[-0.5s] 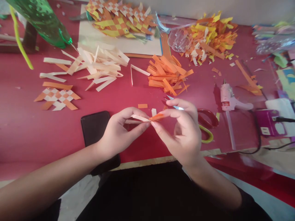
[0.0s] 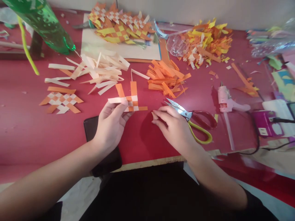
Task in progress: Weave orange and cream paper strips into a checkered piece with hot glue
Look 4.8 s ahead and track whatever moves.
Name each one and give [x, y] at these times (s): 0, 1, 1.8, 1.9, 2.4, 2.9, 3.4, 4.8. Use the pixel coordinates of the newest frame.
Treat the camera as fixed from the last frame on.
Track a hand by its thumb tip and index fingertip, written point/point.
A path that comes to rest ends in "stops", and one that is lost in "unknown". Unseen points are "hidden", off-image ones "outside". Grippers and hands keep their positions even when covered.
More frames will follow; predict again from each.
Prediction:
orange and cream woven paper piece: [130, 103] [142, 112] [147, 120] [148, 121] [141, 115] [131, 106] [146, 114] [145, 115]
left hand: [127, 101]/[127, 103] [142, 116]/[137, 112] [147, 121]/[142, 119] [147, 120]/[143, 117] [144, 116]/[139, 116] [132, 106]/[129, 105] [146, 117]/[141, 107] [145, 116]/[136, 104]
right hand: [155, 119]/[151, 113] [151, 113]/[147, 118] [153, 128]/[151, 119] [154, 128]/[153, 123] [161, 115]/[153, 114] [175, 108]/[170, 101] [198, 124]/[196, 112] unknown

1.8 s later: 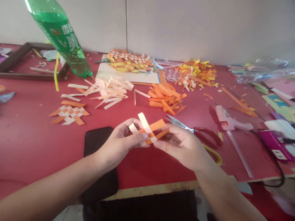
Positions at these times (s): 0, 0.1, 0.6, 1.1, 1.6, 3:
orange and cream woven paper piece: [148, 133] [149, 133] [143, 127] [134, 117] [147, 126] [147, 129]
left hand: [149, 133]/[144, 131] [149, 131]/[145, 129] [145, 128]/[141, 127] [135, 117]/[132, 117] [148, 128]/[143, 120] [147, 128]/[138, 117]
right hand: [155, 142]/[153, 132] [156, 142]/[155, 136] [163, 130]/[154, 128] [175, 122]/[171, 116] [202, 143]/[198, 130] unknown

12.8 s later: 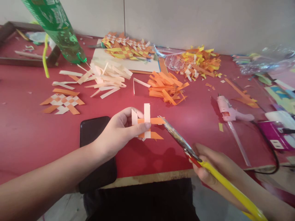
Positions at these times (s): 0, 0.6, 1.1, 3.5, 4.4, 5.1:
orange and cream woven paper piece: [145, 122] [145, 122] [145, 121] [149, 116] stops
scissors with red and yellow handles: [196, 158] [196, 160] [195, 160] hidden [193, 169] [193, 167]
left hand: [152, 124]/[142, 124] [152, 123]/[145, 123] [151, 122]/[146, 119] [149, 119]/[140, 118] [151, 120]/[141, 118] [147, 116]/[142, 115]

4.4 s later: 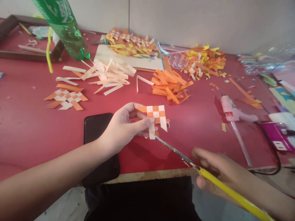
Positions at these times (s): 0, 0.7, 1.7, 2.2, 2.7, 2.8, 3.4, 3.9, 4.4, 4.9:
orange and cream woven paper piece: [154, 115] [154, 113] [152, 103] [156, 114] [153, 113] [151, 109] [150, 98] [148, 101] [147, 99] [145, 101]
scissors with red and yellow handles: [196, 168] [196, 166] hidden hidden hidden [218, 151] [207, 125] stops
left hand: [155, 118]/[145, 116] [152, 114]/[146, 113] [145, 106]/[144, 107] [151, 114]/[149, 110] [147, 114]/[146, 109] [146, 113]/[144, 109] [146, 108]/[142, 105] [148, 109]/[148, 104] [148, 110]/[147, 106] [143, 111]/[144, 97]

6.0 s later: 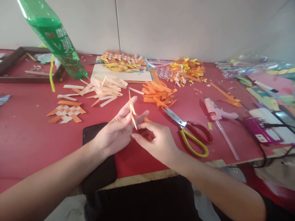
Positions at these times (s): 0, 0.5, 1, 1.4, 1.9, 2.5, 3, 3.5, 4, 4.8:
orange and cream woven paper piece: [132, 110] [131, 105] [128, 102] [128, 101] [127, 101] [126, 100] [126, 102] [126, 100] [112, 91] hidden
small orange and cream paper offcuts: [147, 133] [147, 133] [142, 137] [143, 134] [139, 135] [137, 136] [147, 132] [151, 147] [158, 127] [186, 72]
left hand: [134, 119]/[132, 95] [130, 113]/[127, 98] [130, 110]/[126, 104] [129, 110]/[124, 105] [127, 111]/[126, 102] [127, 109]/[121, 110] [127, 110]/[120, 111] [127, 109]/[121, 109] [114, 100]/[106, 95] unknown
right hand: [135, 133]/[136, 131] [151, 117]/[149, 119] [146, 140]/[136, 126] [157, 133]/[150, 118] [142, 142]/[138, 127] [142, 141]/[137, 142] [151, 130]/[144, 132] [157, 152]/[149, 151] [157, 127]/[154, 128] [182, 74]/[185, 69]

